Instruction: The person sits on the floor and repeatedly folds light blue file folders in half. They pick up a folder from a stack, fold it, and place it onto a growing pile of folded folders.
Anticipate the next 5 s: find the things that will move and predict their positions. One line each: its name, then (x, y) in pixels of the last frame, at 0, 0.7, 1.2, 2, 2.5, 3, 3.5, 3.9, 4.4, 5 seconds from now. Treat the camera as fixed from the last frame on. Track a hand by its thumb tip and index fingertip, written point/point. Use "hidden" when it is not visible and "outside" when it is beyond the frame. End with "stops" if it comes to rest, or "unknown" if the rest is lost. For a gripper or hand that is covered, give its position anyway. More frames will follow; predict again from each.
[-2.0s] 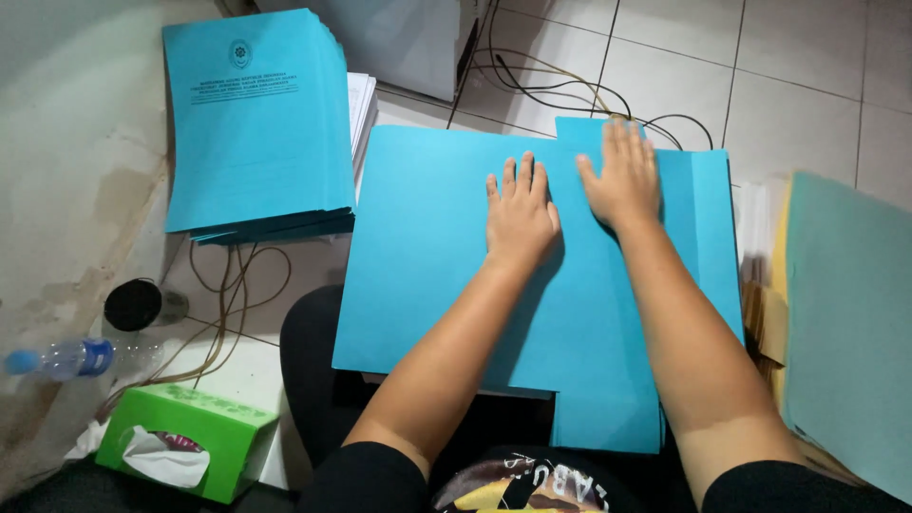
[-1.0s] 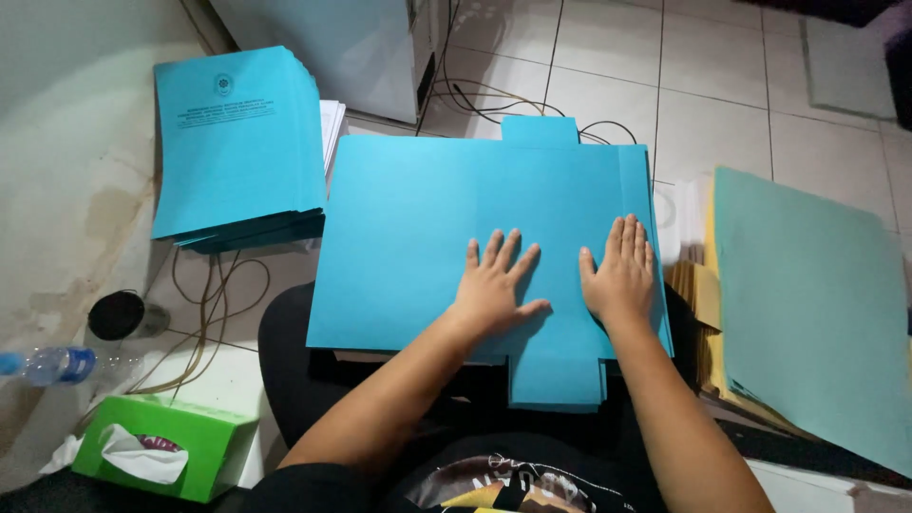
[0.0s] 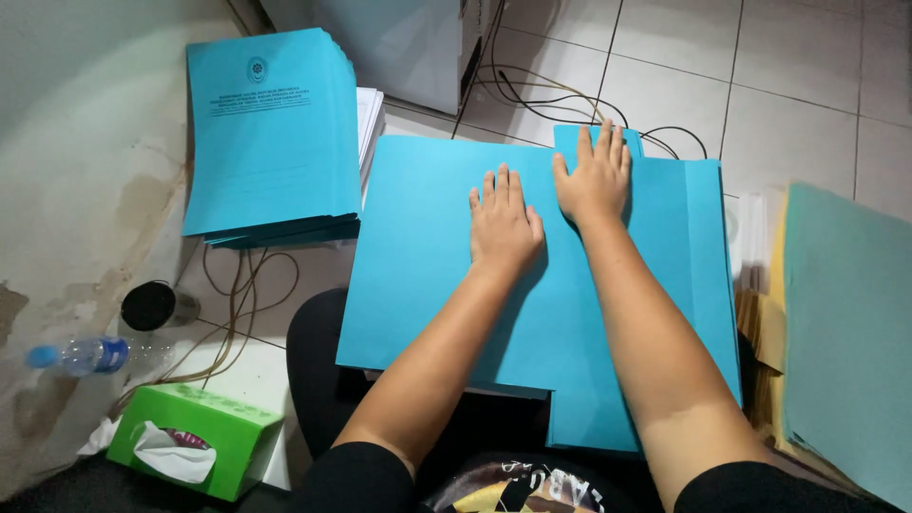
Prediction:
light blue printed file folder: (265, 133) (265, 133) (265, 133) (265, 133) (265, 133) (265, 133) (264, 130) (267, 131) (266, 159) (506, 283)
left hand: (530, 212)/(513, 175) (556, 278)/(552, 235) (535, 301)/(530, 257) (551, 252)/(544, 212) (458, 302)/(451, 262) (356, 229)/(354, 215) (321, 213)/(320, 197) (306, 198)/(312, 193) (280, 215)/(288, 182) (563, 406)/(547, 355)
right hand: (556, 158)/(585, 132) (635, 262)/(683, 236) (638, 261)/(686, 234) (636, 260)/(684, 233) (597, 258)/(638, 223) (417, 282)/(428, 236) (406, 279)/(429, 247) (405, 274)/(426, 248) (410, 268)/(427, 248) (594, 310)/(602, 275)

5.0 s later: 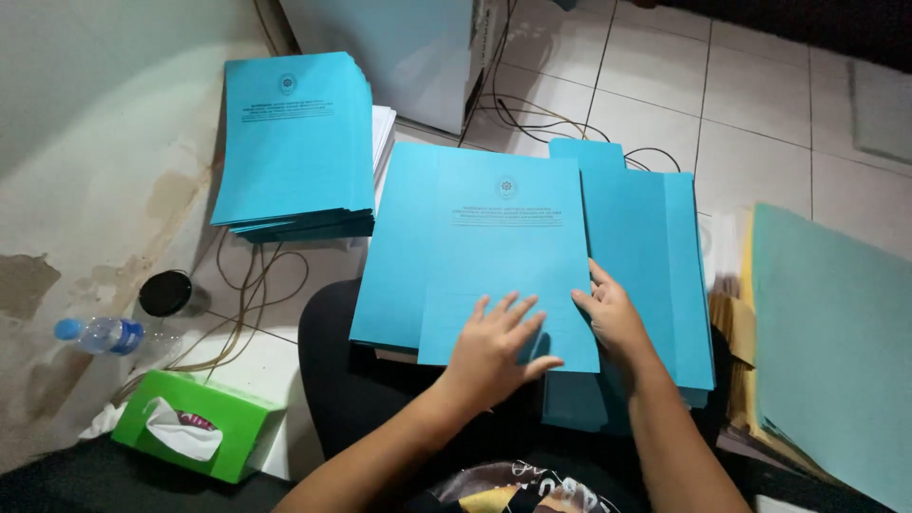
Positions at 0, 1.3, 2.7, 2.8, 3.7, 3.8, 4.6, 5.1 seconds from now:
light blue printed file folder: (507, 262) (507, 244) (539, 227) (521, 230) (507, 233) (506, 232) (528, 264) (520, 258)
light blue printed file folder: hidden hidden (428, 238) (414, 240) (297, 130) stops
left hand: (559, 361)/(545, 316) (421, 268)/(425, 278) (384, 292)/(380, 278) (381, 276)/(379, 266) (241, 173)/(240, 189) (235, 183)/(225, 197) (525, 275)/(530, 245) (531, 287)/(524, 238)
right hand: (584, 292)/(591, 262) (584, 283)/(588, 262) (599, 268)/(594, 265) (577, 266)/(573, 256) (567, 268)/(570, 245) (571, 270)/(576, 249) (686, 315)/(695, 288) (668, 305)/(681, 281)

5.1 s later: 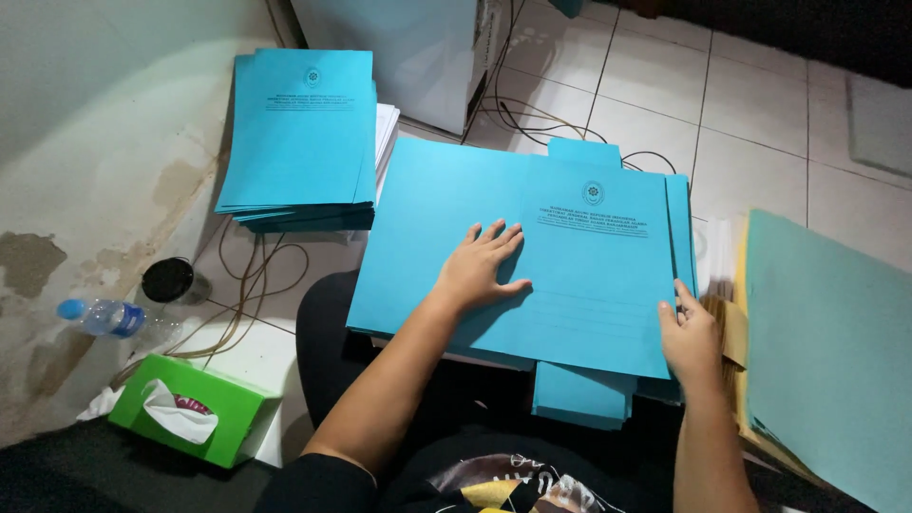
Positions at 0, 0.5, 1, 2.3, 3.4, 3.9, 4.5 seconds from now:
left hand: (528, 285)/(523, 236) (526, 287)/(523, 237) (528, 279)/(524, 234) (537, 207)/(535, 185) (545, 219)/(531, 183) stops
right hand: (663, 306)/(677, 283) (675, 294)/(678, 276) (708, 258)/(657, 232) (522, 295)/(523, 260) (635, 228)/(651, 202) (634, 241)/(640, 210) (563, 394)/(578, 312)

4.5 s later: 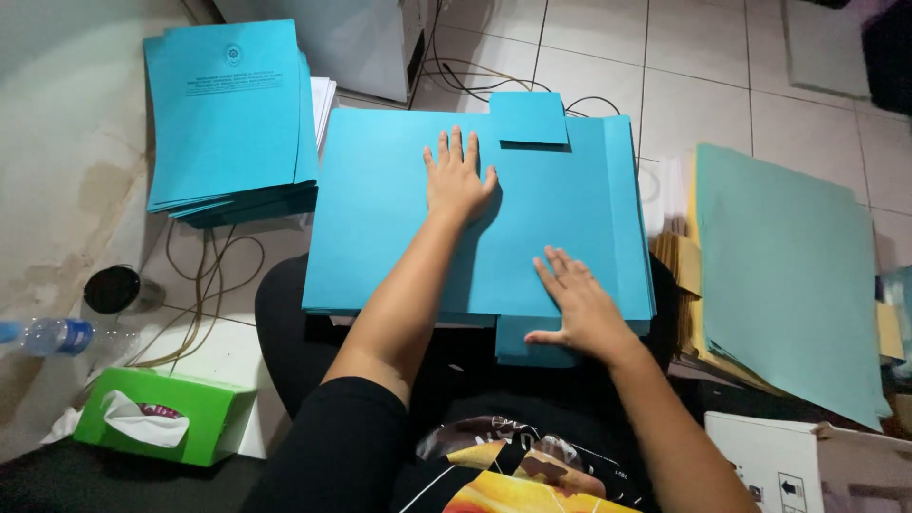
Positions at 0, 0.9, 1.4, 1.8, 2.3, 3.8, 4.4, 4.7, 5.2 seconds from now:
left hand: (493, 170)/(473, 136) (484, 172)/(470, 140) (485, 166)/(469, 136) (488, 169)/(472, 138) (495, 261)/(497, 225) (469, 205)/(461, 171) (469, 195)/(442, 163) (469, 196)/(441, 164) (489, 192)/(486, 162)
right hand: (527, 344)/(534, 263) (500, 136)/(513, 112) (513, 123)/(529, 100) (567, 198)/(592, 171) (568, 196)/(595, 167) (480, 136)/(507, 108) (578, 210)/(617, 185) (523, 291)/(561, 256) (533, 269)/(565, 228)

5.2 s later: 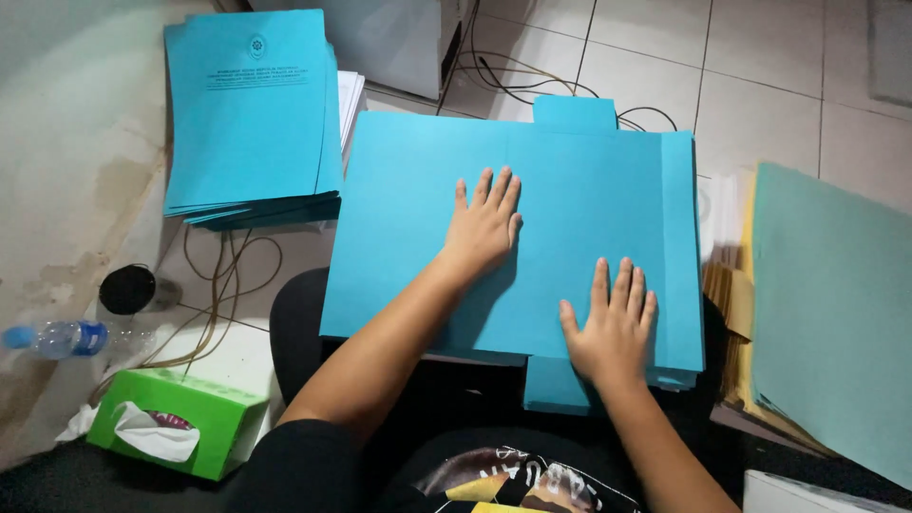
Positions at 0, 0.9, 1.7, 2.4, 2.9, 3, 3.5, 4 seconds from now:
left hand: (519, 216)/(518, 182) (541, 165)/(532, 129) (488, 299)/(483, 254) (491, 298)/(480, 251) (505, 287)/(470, 248) stops
right hand: (563, 306)/(603, 263) (563, 306)/(603, 265) (488, 207)/(498, 168) (605, 189)/(646, 164) (605, 290)/(637, 254) (603, 266)/(641, 229) (509, 166)/(546, 132) (599, 177)/(645, 154)

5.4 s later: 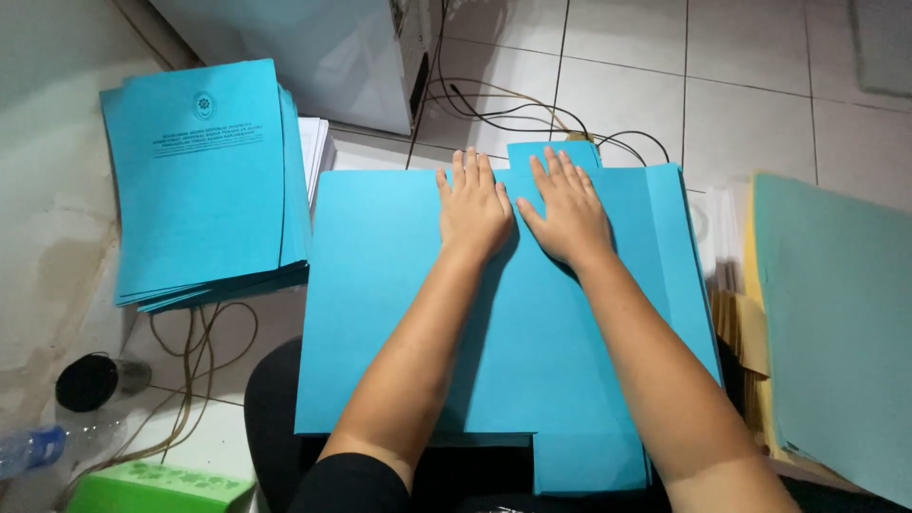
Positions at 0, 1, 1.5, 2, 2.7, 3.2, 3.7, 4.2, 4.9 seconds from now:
left hand: (500, 186)/(483, 158) (522, 356)/(507, 307) (513, 191)/(487, 160) (508, 273)/(487, 233) (507, 273)/(485, 232) (506, 271)/(487, 231) (536, 383)/(535, 332) (513, 190)/(496, 159) (489, 395)/(497, 353)
right hand: (517, 202)/(533, 162) (601, 243)/(649, 212) (605, 244)/(651, 213) (578, 267)/(613, 222) (479, 197)/(500, 151) (606, 234)/(648, 200) (603, 268)/(646, 234) (607, 271)/(650, 236) (534, 282)/(552, 236)

